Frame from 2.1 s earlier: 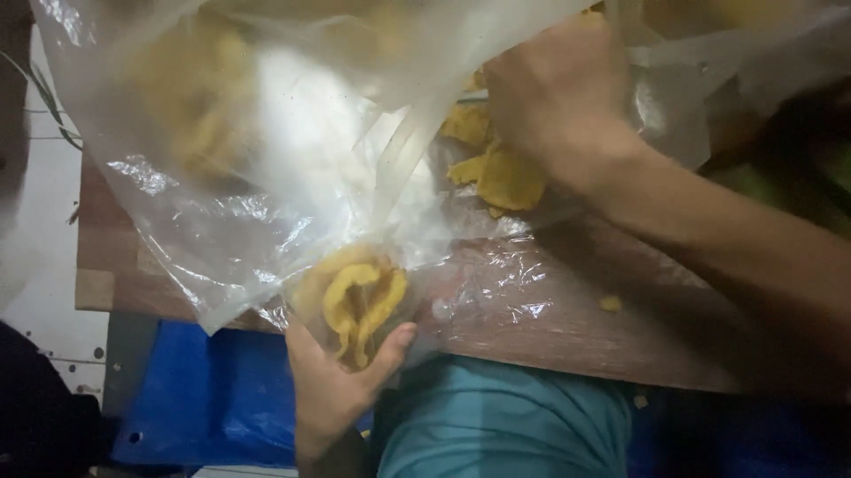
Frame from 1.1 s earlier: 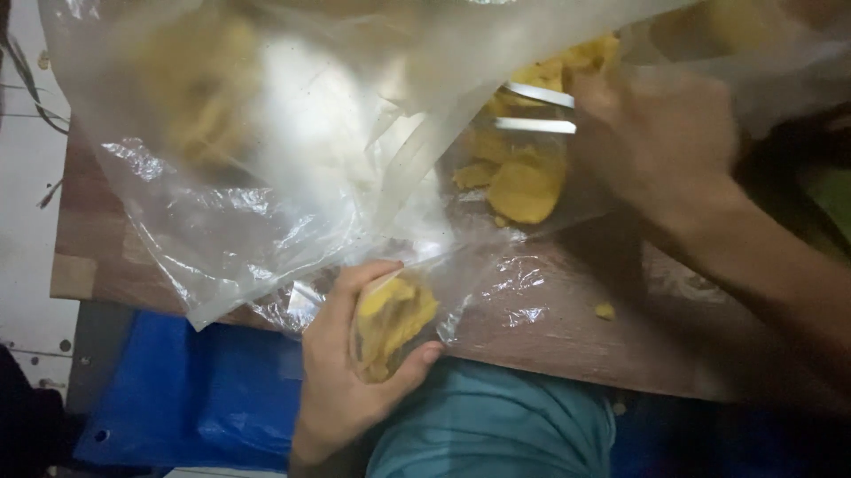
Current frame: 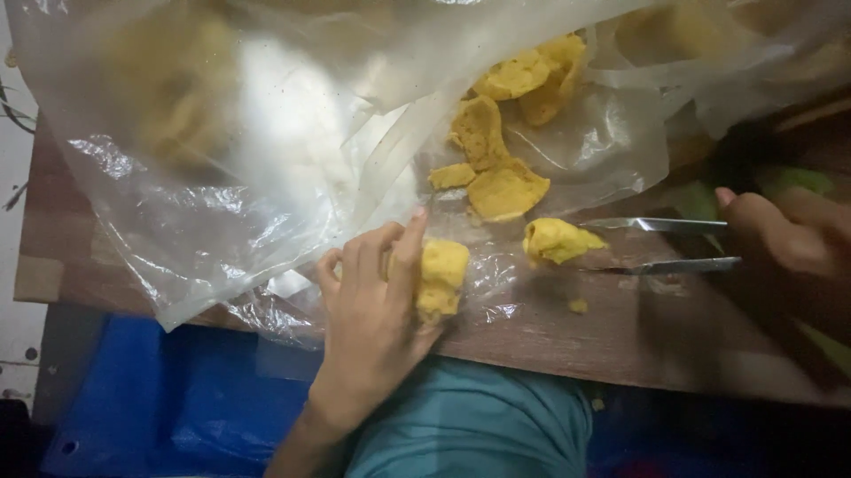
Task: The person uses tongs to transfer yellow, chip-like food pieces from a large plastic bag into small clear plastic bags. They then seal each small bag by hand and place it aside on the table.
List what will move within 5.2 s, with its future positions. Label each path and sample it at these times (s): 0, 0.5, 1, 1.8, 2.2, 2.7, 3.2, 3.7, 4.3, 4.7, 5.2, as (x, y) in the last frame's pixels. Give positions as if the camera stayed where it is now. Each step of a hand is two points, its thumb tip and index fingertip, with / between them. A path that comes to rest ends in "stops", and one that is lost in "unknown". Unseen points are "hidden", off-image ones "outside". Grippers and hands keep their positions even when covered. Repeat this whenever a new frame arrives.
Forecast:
metal tongs: (661, 246) (636, 260) (639, 250) (630, 279) (622, 270) (605, 285) (665, 300) (705, 310) (620, 259) (654, 250) (654, 250)
small clear bag of yellow chips: (433, 281) (457, 284) (445, 291) (446, 295) (464, 291) (468, 292) (471, 298) (418, 323) (495, 329) (536, 341) (509, 333)
curled yellow chip: (558, 240) (533, 261) (510, 254) (537, 279) (531, 260) (521, 260) (485, 260) (430, 259) (509, 259) (560, 293) (526, 290)
left hand: (453, 305)/(422, 218) (458, 319)/(459, 230) (447, 320)/(438, 236) (439, 308)/(431, 243) (472, 299)/(473, 246) (495, 296)/(485, 246) (504, 318)/(467, 249) (404, 319)/(384, 224) (506, 322)/(497, 248) (509, 315)/(530, 285) (502, 294)/(506, 286)
right hand: (720, 220)/(765, 240) (692, 220)/(720, 235) (729, 201)/(766, 250) (691, 234)/(735, 261) (676, 222)/(730, 294) (677, 245)/(708, 326) unknown

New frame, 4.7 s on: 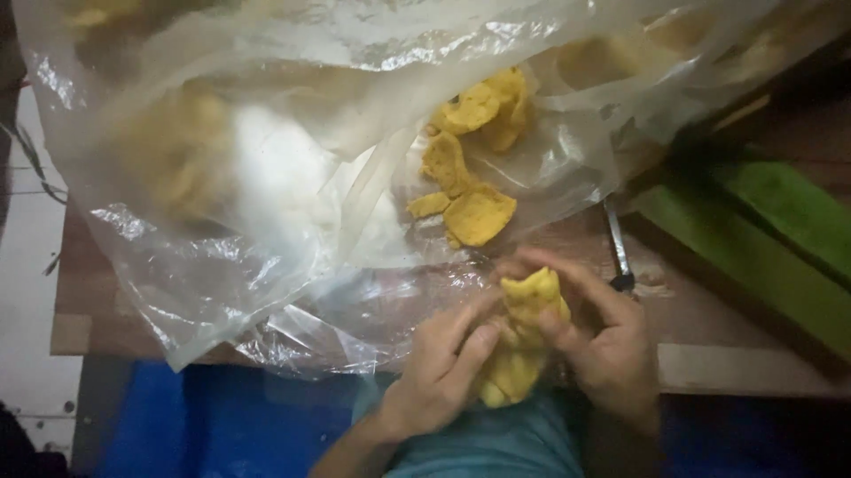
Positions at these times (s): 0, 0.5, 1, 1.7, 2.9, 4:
small clear bag of yellow chips: (515, 348) (489, 343) (491, 343) (486, 354) (478, 346) (460, 346)
curled yellow chip: (533, 300) (502, 300) (523, 299) (517, 315) (475, 308) (441, 301)
left hand: (488, 326)/(510, 296) (477, 305)/(487, 299) (523, 357)/(493, 291) (493, 356)/(494, 317) (451, 347)/(479, 279) (460, 323)/(453, 276)
right hand: (545, 325)/(532, 252) (504, 336)/(508, 269) (537, 302)/(548, 291) (576, 296)/(526, 290) (485, 366)/(494, 292) (473, 360)/(495, 331)

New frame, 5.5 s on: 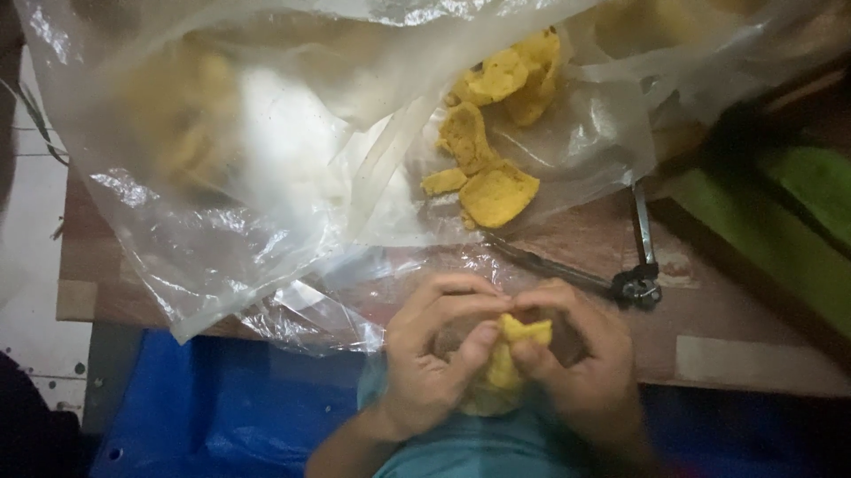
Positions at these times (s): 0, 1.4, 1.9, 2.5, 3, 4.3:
small clear bag of yellow chips: (501, 362) (489, 352) (492, 356) (513, 346) (532, 339) (518, 352)
curled yellow chip: (524, 336) (514, 318) hidden hidden hidden hidden
left hand: (486, 323)/(502, 304) (500, 338)/(486, 301) (493, 325)/(488, 318) (509, 376)/(484, 264) (524, 398)/(495, 259) (484, 323)/(519, 306)
right hand: (511, 334)/(508, 314) (518, 342)/(510, 298) (512, 331)/(510, 311) (563, 333)/(538, 287) (605, 300)/(588, 292) (587, 329)/(577, 316)

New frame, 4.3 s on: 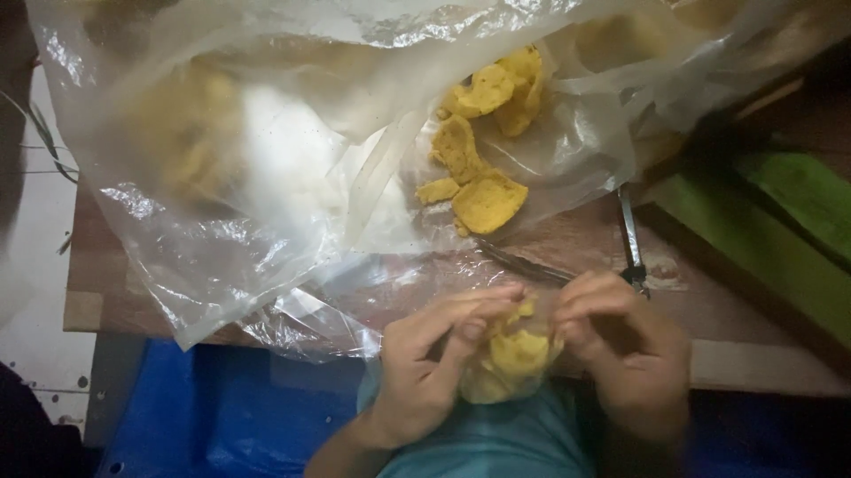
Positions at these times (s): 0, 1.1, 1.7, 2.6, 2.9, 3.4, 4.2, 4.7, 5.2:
small clear bag of yellow chips: (509, 352) (528, 336) (531, 336) (507, 348) (515, 350) (521, 348) (508, 332) (512, 332) (512, 326)
left hand: (474, 323)/(509, 307) (466, 299)/(469, 272) (469, 308)/(452, 271) (484, 320)/(484, 307) (463, 309)/(482, 306) (454, 310)/(448, 304) (456, 289)/(458, 274) (449, 290)/(454, 288) (453, 286)/(456, 283)
right hand: (574, 329)/(566, 317) (597, 290)/(602, 275) (594, 295)/(627, 265) (567, 327)/(555, 302) (592, 310)/(581, 312) (605, 304)/(640, 311) (586, 290)/(588, 278) (596, 284)/(613, 292) (591, 283)/(600, 277)

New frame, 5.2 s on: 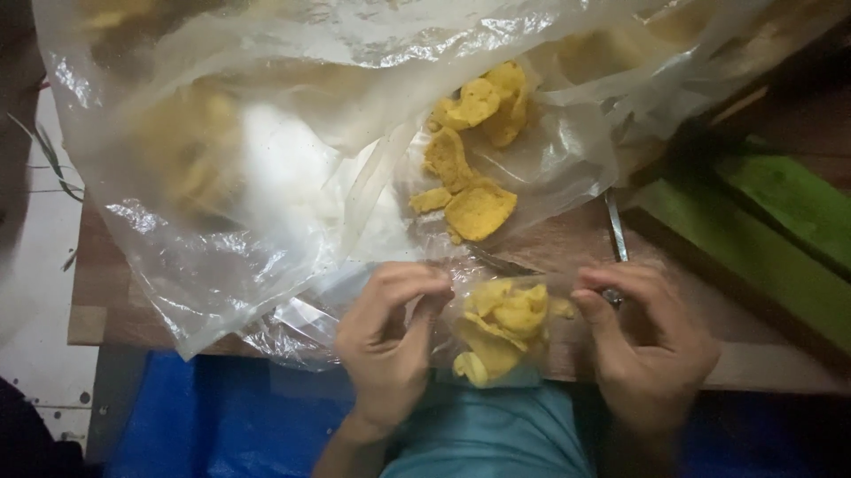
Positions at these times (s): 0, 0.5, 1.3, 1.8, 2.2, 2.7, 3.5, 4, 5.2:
small clear bag of yellow chips: (503, 328) (509, 323) (775, 319) outside outside outside outside (850, 327) (758, 344)
left hand: (444, 289)/(447, 286) (453, 274)/(448, 269) (754, 220)/(759, 220) outside outside outside outside/(844, 287) (805, 293)/(809, 302) (774, 331)/(757, 302)
right hand: (578, 285)/(587, 279) (596, 288)/(595, 289) outside outside outside outside outside outside (807, 349)/(807, 342)

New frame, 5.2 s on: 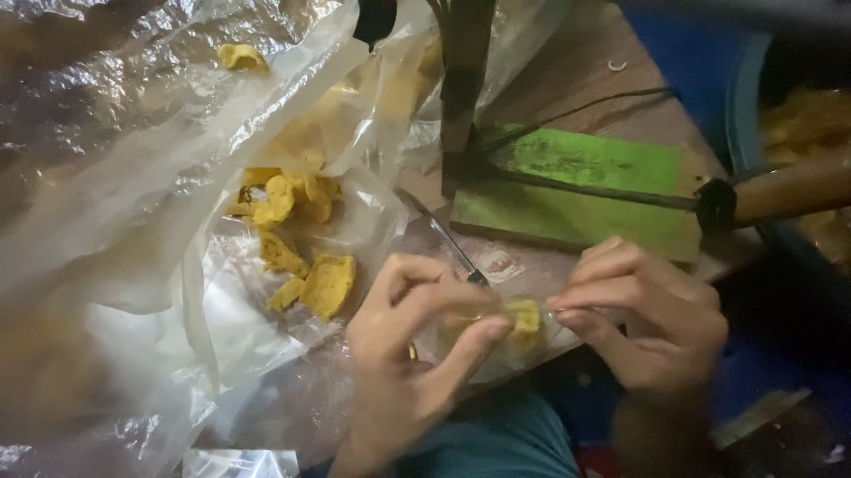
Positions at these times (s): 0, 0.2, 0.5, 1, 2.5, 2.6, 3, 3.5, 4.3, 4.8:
small clear bag of yellow chips: (512, 328) (517, 328) (533, 322) (664, 284) hidden hidden hidden hidden hidden hidden
empty small clear plastic bag: hidden hidden hidden hidden hidden hidden (333, 386) (308, 431) (487, 294) (384, 399)
left hand: (502, 319)/(486, 298) (502, 314)/(493, 312) (498, 319)/(485, 316) (295, 295)/(316, 305) (410, 388)/(417, 345) (395, 417)/(395, 367) (319, 426)/(309, 394) (293, 456)/(263, 408) outside/(224, 461) (354, 425)/(343, 434)
right hand: (555, 312)/(559, 302) (560, 308)/(561, 300) (592, 291)/(585, 290) (792, 264)/(771, 263) unknown

